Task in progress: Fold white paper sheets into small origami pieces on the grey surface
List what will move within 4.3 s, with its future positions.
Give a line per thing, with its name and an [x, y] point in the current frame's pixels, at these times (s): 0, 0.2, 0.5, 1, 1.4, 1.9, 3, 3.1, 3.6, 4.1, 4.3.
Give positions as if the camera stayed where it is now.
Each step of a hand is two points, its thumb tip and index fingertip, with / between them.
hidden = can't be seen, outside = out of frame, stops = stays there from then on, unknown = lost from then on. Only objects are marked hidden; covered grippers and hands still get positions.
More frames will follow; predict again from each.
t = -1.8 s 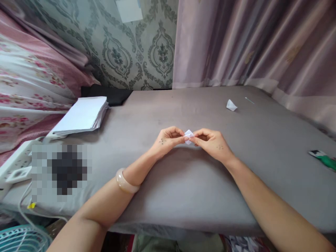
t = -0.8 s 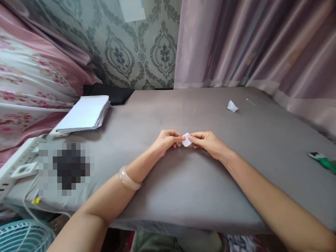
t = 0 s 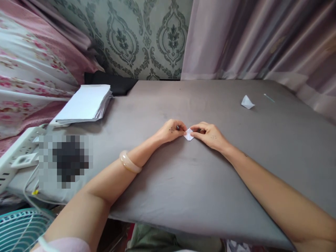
left hand: [187, 133]/[187, 133] [187, 133]/[187, 133] [186, 133]/[188, 135] [185, 132]/[189, 136] [185, 144]/[185, 148] [186, 132]/[184, 133] [190, 138]/[188, 140] [190, 137]/[188, 140] [187, 131]/[185, 131] [187, 135]/[186, 138] [186, 133]/[186, 135]
right hand: [190, 133]/[189, 131] [191, 134]/[190, 133] [191, 134]/[189, 134] [194, 135]/[187, 135] [198, 141]/[192, 142] [197, 142]/[188, 140] [189, 139]/[191, 136] [189, 138]/[191, 139] [194, 131]/[193, 133] [191, 137]/[189, 138] [192, 133]/[191, 136]

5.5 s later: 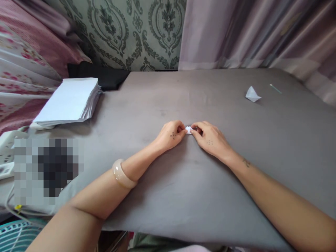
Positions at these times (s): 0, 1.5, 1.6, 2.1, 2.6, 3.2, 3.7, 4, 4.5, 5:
small white origami piece: [188, 130] [189, 134] [193, 136] [201, 132] [195, 136] [192, 139] [191, 134] [191, 132] stops
left hand: [186, 131]/[186, 133] [193, 124]/[187, 142] [197, 129]/[188, 142] [198, 133]/[189, 140] [191, 136]/[192, 134] [192, 139]/[193, 138] [189, 132]/[190, 131] [185, 132]/[189, 132] [183, 133]/[183, 134] [186, 134]/[182, 133]
right hand: [193, 130]/[192, 129] [191, 131]/[196, 141] [193, 128]/[197, 140] [197, 137]/[202, 143] [190, 142]/[191, 131] [196, 138]/[194, 141] [197, 132]/[194, 134] [198, 129]/[196, 130] [205, 131]/[199, 130] [204, 135]/[197, 131]

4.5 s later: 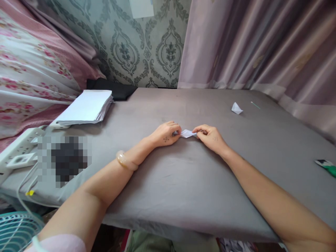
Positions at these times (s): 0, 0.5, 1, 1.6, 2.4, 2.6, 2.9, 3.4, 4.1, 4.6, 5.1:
small white origami piece: [187, 134] [186, 133] [187, 134] [186, 133] [181, 126] stops
left hand: [179, 135]/[180, 136] [182, 135]/[178, 135] [184, 131]/[176, 134] [182, 128]/[178, 130] [181, 121]/[182, 125] [180, 121]/[181, 126] [179, 121]/[180, 126] [181, 123]/[181, 128] [179, 125]/[180, 129] [180, 121]/[181, 126] [178, 120]/[179, 126]
right hand: [198, 133]/[192, 133] [197, 137]/[191, 134] [192, 138]/[193, 140] [192, 137]/[191, 137] [187, 136]/[184, 136] [186, 138]/[182, 138] [185, 138]/[181, 140] stops

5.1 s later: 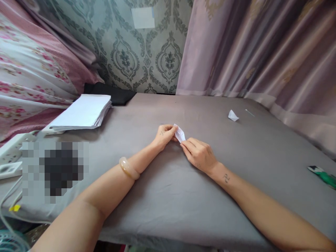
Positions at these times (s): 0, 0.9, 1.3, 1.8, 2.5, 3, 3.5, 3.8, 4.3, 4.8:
small white origami piece: [180, 134] [225, 114] stops
left hand: [179, 127]/[180, 133] [182, 130]/[179, 132] [182, 131]/[179, 132] [182, 132]/[180, 134] [135, 131]/[137, 130] [88, 114]/[87, 111] [88, 127]/[87, 114] [87, 127]/[88, 115] [79, 113]/[81, 117] [79, 112]/[75, 120]
right hand: [184, 145]/[184, 148] [227, 120]/[223, 119] [227, 120]/[224, 117] [193, 141]/[191, 135] [176, 146]/[173, 141] stops

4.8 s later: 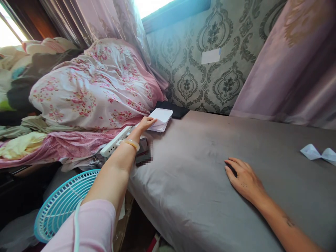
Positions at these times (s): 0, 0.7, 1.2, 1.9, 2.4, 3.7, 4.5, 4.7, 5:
white paper sheet: [160, 117] [184, 114] [235, 154] [237, 169] [239, 163] [239, 162] [237, 156] [235, 158] [230, 162]
left hand: [159, 121]/[154, 125] [178, 113]/[177, 110] [214, 149]/[212, 145] [215, 167]/[227, 163] [224, 162]/[221, 152] [242, 177]/[237, 169] [229, 150]/[228, 150] [224, 150]/[224, 152] [216, 152]/[217, 146]
right hand: [227, 167]/[224, 162] [227, 166]/[225, 159] [258, 159]/[254, 159] [255, 176]/[249, 169] [276, 161]/[266, 179] [261, 179]/[255, 183] [246, 162]/[246, 162] [245, 164]/[251, 158] [245, 170]/[238, 167]

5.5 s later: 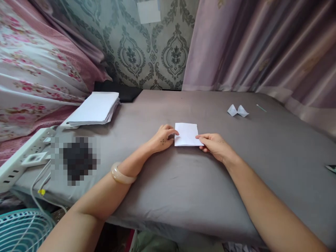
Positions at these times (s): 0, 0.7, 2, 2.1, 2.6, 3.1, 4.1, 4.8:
white paper sheet: [187, 135] [188, 133] [186, 132] [186, 131] [188, 131] [186, 132] [188, 124] [181, 116]
left hand: [173, 139]/[179, 136] [178, 137]/[177, 140] [177, 133]/[174, 137] [176, 133]/[174, 136] [180, 134]/[184, 132] [179, 137]/[178, 127] [175, 123]/[169, 124] [171, 127]/[177, 124]
right hand: [200, 139]/[194, 138] [197, 140]/[197, 140] [196, 135]/[200, 141] [196, 135]/[200, 142] [184, 142]/[181, 134] [185, 148]/[190, 137] [227, 116]/[225, 109] [200, 131]/[217, 110]

